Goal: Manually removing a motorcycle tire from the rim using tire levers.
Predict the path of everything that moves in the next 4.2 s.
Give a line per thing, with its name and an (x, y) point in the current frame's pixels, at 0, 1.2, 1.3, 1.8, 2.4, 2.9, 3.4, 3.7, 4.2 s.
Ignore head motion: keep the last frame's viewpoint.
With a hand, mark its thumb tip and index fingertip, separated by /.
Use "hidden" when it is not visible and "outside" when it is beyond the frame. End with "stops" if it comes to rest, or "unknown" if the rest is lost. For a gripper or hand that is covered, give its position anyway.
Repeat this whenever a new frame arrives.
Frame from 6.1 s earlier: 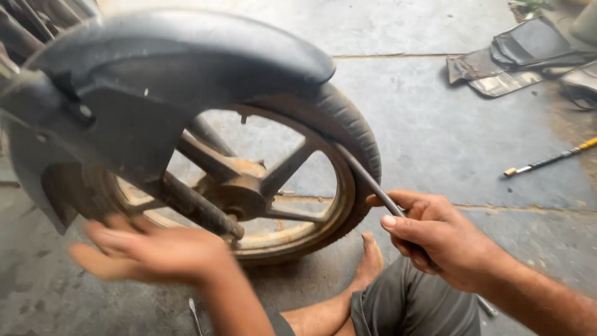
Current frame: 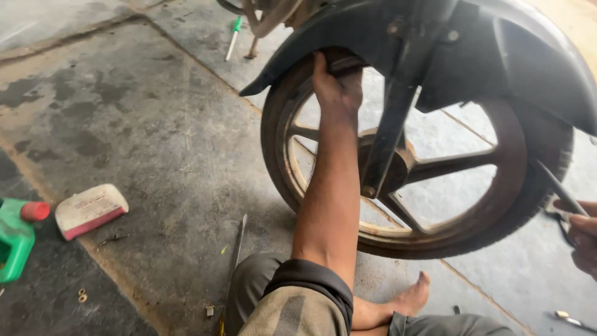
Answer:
steel tire lever: (564, 194) (577, 227) (572, 216) (551, 223) (530, 220) (512, 196) (565, 234) (534, 215) (468, 185)
motorcycle front wheel with tire: (384, 161) (392, 163) (392, 163) (390, 164) (389, 173) (380, 158) (370, 165) (387, 169) (376, 162)
left hand: (315, 52)/(330, 39) (349, 45)/(371, 26) (347, 43)/(373, 24) (339, 44)/(356, 29) (329, 53)/(343, 39) (323, 44)/(342, 28) (304, 42)/(319, 24) (332, 48)/(342, 31) (325, 44)/(344, 35)
right hand: (573, 220)/(559, 212) (576, 225)/(550, 218) (572, 216)/(543, 207) (539, 233)/(526, 216) (522, 228)/(516, 217) (494, 205)/(501, 196) (555, 246)/(541, 231) (509, 220)/(514, 212) (438, 183)/(458, 185)

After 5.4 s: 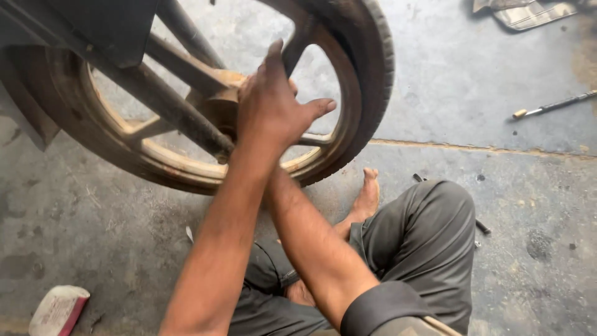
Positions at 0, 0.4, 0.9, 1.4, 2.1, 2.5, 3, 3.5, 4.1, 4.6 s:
steel tire lever: (291, 58) (296, 41) hidden hidden (281, 69) (284, 62) (287, 67) (291, 61) (277, 54) (293, 53)
steel tire lever: hidden hidden (492, 184) (450, 188) (470, 188) (424, 126) (430, 102) (419, 94) (416, 89) (404, 108)
motorcycle front wheel with tire: (224, 107) (246, 91) (277, 106) (230, 114) (263, 122) (251, 108) (239, 104) (236, 109) (224, 105) (229, 101)
left hand: (312, 85)/(257, 37) (300, 61)/(282, 55) (390, 139)/(368, 126) (363, 161)/(363, 172) (312, 76)/(291, 78) (308, 69)/(294, 70) (307, 64)/(295, 63) (307, 66)/(296, 62) (294, 59)/(283, 53) (303, 65)/(292, 55)
right hand: (231, 88)/(266, 78) (207, 94)/(230, 60) (205, 104)/(222, 89) (474, 207)/(481, 195) (484, 208)/(470, 194) (462, 144)/(434, 130) (447, 103)/(432, 106) (437, 102)/(425, 97) (447, 93)/(411, 90) (419, 120)/(401, 110)

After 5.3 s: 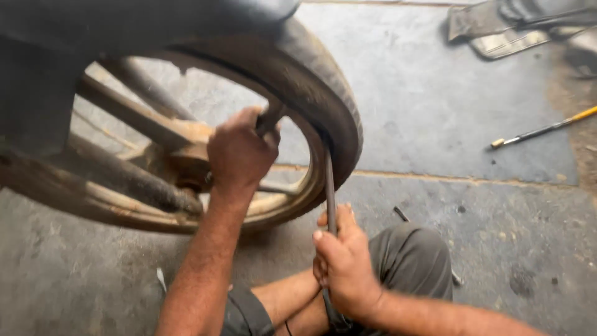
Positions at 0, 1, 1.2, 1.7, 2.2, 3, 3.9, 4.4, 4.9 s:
steel tire lever: (268, 120) (258, 110) (256, 111) (254, 121) (264, 122) (265, 112) (221, 99) (223, 108) (220, 110)
steel tire lever: (331, 215) (299, 174) (279, 202) (397, 190) (378, 200) (331, 208) (333, 190) (397, 185) (391, 182)
motorcycle front wheel with tire: (191, 166) (187, 165) (185, 165) (200, 170) (217, 152) (202, 160) (218, 172) (219, 177) (231, 164)
left hand: (278, 119)/(266, 117) (275, 123)/(258, 121) (270, 122)/(254, 118) (279, 127)/(264, 122) (285, 117)/(272, 121) (282, 114)/(267, 115) (254, 104)/(242, 104) (261, 105)/(242, 116) (258, 103)/(240, 125)
right hand: (317, 234)/(319, 226) (289, 182)/(295, 178) (293, 226)/(296, 215) (415, 208)/(399, 191) (385, 220)/(379, 199) (329, 216)/(320, 236) (348, 210)/(355, 205) (422, 203)/(404, 190) (404, 195)/(391, 191)

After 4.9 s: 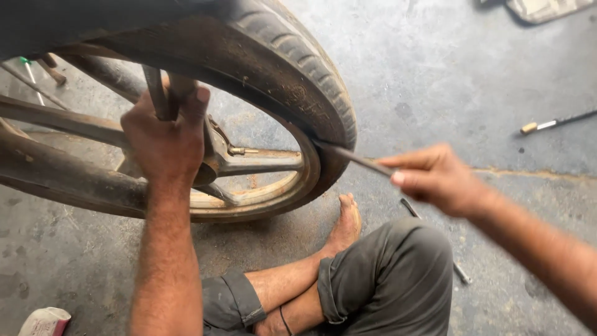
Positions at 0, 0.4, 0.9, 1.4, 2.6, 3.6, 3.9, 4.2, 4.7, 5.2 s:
steel tire lever: (160, 96) (165, 90) (212, 101) (212, 113) (112, 85) (102, 80) (105, 81) (125, 80) (113, 88) (114, 77)
steel tire lever: (375, 166) (364, 169) (310, 218) (307, 238) (288, 142) (373, 174) (384, 155) (373, 166) (319, 202) (281, 150)
motorcycle front wheel with tire: (182, 159) (170, 159) (141, 155) (144, 166) (180, 173) (173, 172) (182, 164) (184, 158) (170, 167) (178, 167)
left hand: (203, 84)/(191, 112) (201, 79)/(195, 102) (221, 92)/(210, 90) (230, 98)/(211, 105) (146, 75)/(155, 86) (146, 88)/(136, 78) (152, 89)/(142, 78) (160, 82)/(155, 79) (139, 81)/(136, 74) (152, 80)/(128, 61)
right hand: (390, 182)/(377, 175) (367, 194)/(355, 202) (306, 230)/(305, 247) (307, 245)/(301, 265) (284, 162)/(292, 166) (387, 193)/(376, 173) (402, 166)/(390, 161) (380, 182)/(375, 172) (317, 221)/(316, 220) (258, 171)/(258, 163)

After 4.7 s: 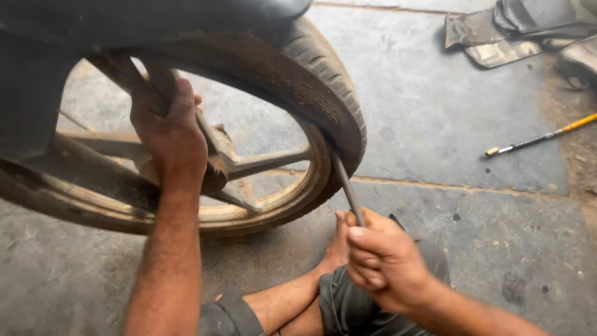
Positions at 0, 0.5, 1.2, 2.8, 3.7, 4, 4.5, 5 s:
steel tire lever: (152, 86) (151, 76) (262, 218) outside stops
steel tire lever: (354, 207) (299, 161) (318, 224) (444, 230) (418, 246) (410, 212) (414, 186) (394, 199)
motorcycle front wheel with tire: (201, 170) (204, 172) (194, 188) (194, 188) (213, 174) (237, 177) (230, 173) (229, 170)
left hand: (184, 81)/(178, 74) (193, 81)/(167, 62) (265, 251)/(264, 241) outside (382, 181)/(333, 136) (385, 148)/(334, 113) (374, 138)/(334, 115) (381, 138)/(333, 110)
right hand: (354, 226)/(350, 226) (276, 181)/(274, 174) (341, 243)/(346, 237) (458, 242)/(460, 254) (439, 273)/(417, 252) (436, 230)/(414, 211) (430, 202)/(413, 183) (403, 215)/(392, 198)

